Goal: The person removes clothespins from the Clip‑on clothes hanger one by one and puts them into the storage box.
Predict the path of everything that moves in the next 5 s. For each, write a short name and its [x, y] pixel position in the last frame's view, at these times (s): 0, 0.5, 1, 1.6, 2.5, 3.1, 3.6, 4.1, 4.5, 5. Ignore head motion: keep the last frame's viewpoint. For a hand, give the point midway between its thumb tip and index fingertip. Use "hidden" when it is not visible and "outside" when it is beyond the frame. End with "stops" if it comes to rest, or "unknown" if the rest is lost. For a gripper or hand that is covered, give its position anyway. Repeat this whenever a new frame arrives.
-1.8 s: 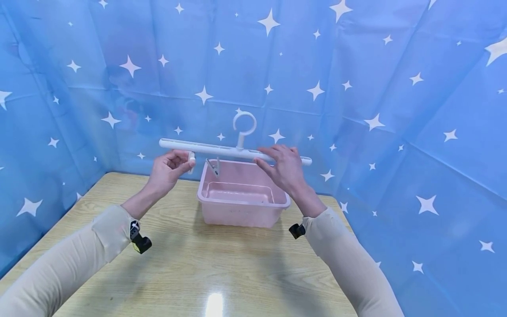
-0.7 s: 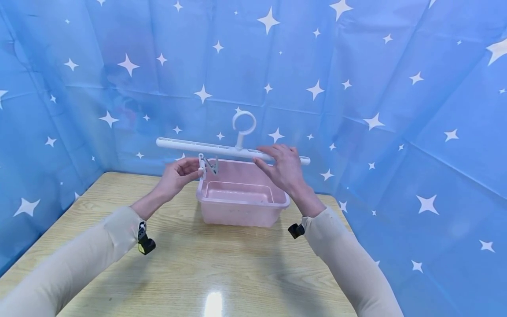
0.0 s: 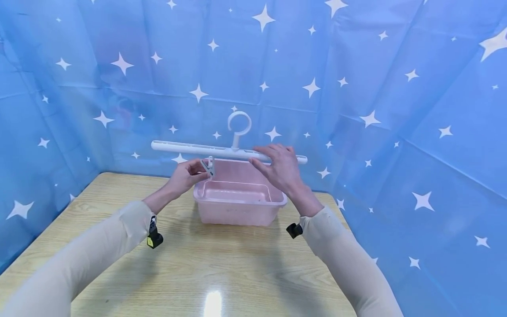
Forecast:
left hand: [216, 172] [220, 168] [220, 169] [216, 164] [210, 158] [214, 160] stops

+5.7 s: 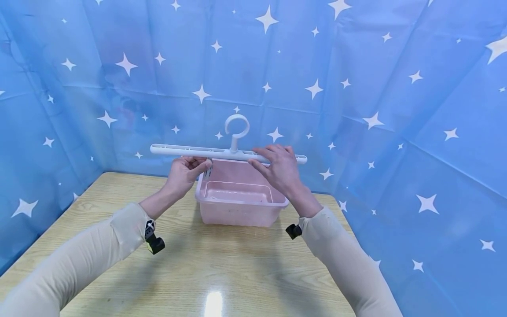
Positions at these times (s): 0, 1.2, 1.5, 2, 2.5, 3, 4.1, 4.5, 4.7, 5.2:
white clip-on clothes hanger: [233, 154] [231, 154] [233, 154] [235, 151] [235, 152] [235, 153] [235, 154] [235, 156] [233, 159] [232, 166]
gray clothespin: [208, 167] [207, 163] [208, 163] [208, 164] [216, 167] [222, 173] [215, 195] stops
left hand: [216, 164] [214, 163] [215, 164] [215, 165] [223, 170] [230, 176] [228, 171] [224, 157] [223, 160] [220, 168]
right hand: [256, 156] [255, 156] [256, 156] [258, 153] [258, 154] [258, 156] [257, 156] [257, 158] [257, 161] [256, 169]

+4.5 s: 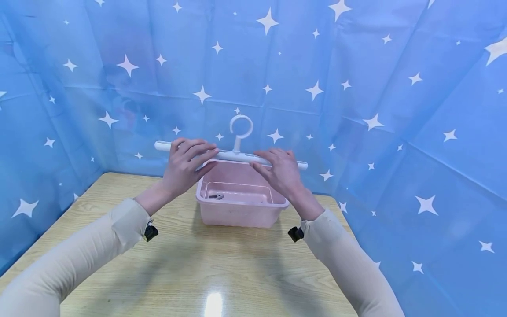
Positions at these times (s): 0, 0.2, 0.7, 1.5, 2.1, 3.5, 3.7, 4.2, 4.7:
white clip-on clothes hanger: [235, 157] [234, 160] [232, 167] [231, 202] [228, 233] [223, 269] [223, 272] stops
left hand: [224, 158] [224, 161] [221, 168] [220, 203] [216, 236] [212, 273] [212, 275] stops
right hand: [258, 159] [257, 162] [256, 170] [254, 208] [251, 239] [246, 274] [246, 277] stops

